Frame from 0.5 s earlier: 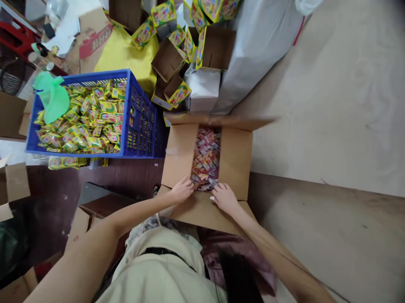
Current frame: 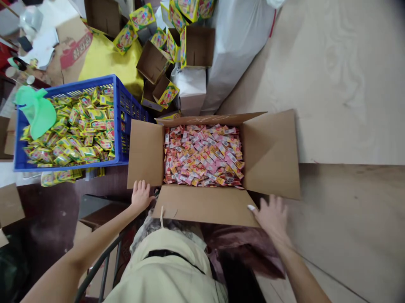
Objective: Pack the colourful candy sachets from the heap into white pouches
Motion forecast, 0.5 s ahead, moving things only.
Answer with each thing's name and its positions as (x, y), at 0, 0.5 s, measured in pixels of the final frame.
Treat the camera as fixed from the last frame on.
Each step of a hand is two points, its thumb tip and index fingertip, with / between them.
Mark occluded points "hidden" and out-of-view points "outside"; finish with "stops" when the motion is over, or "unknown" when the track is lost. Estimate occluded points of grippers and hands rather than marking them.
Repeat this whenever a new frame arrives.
right hand: (255, 207)/(264, 202) (226, 205)/(244, 200)

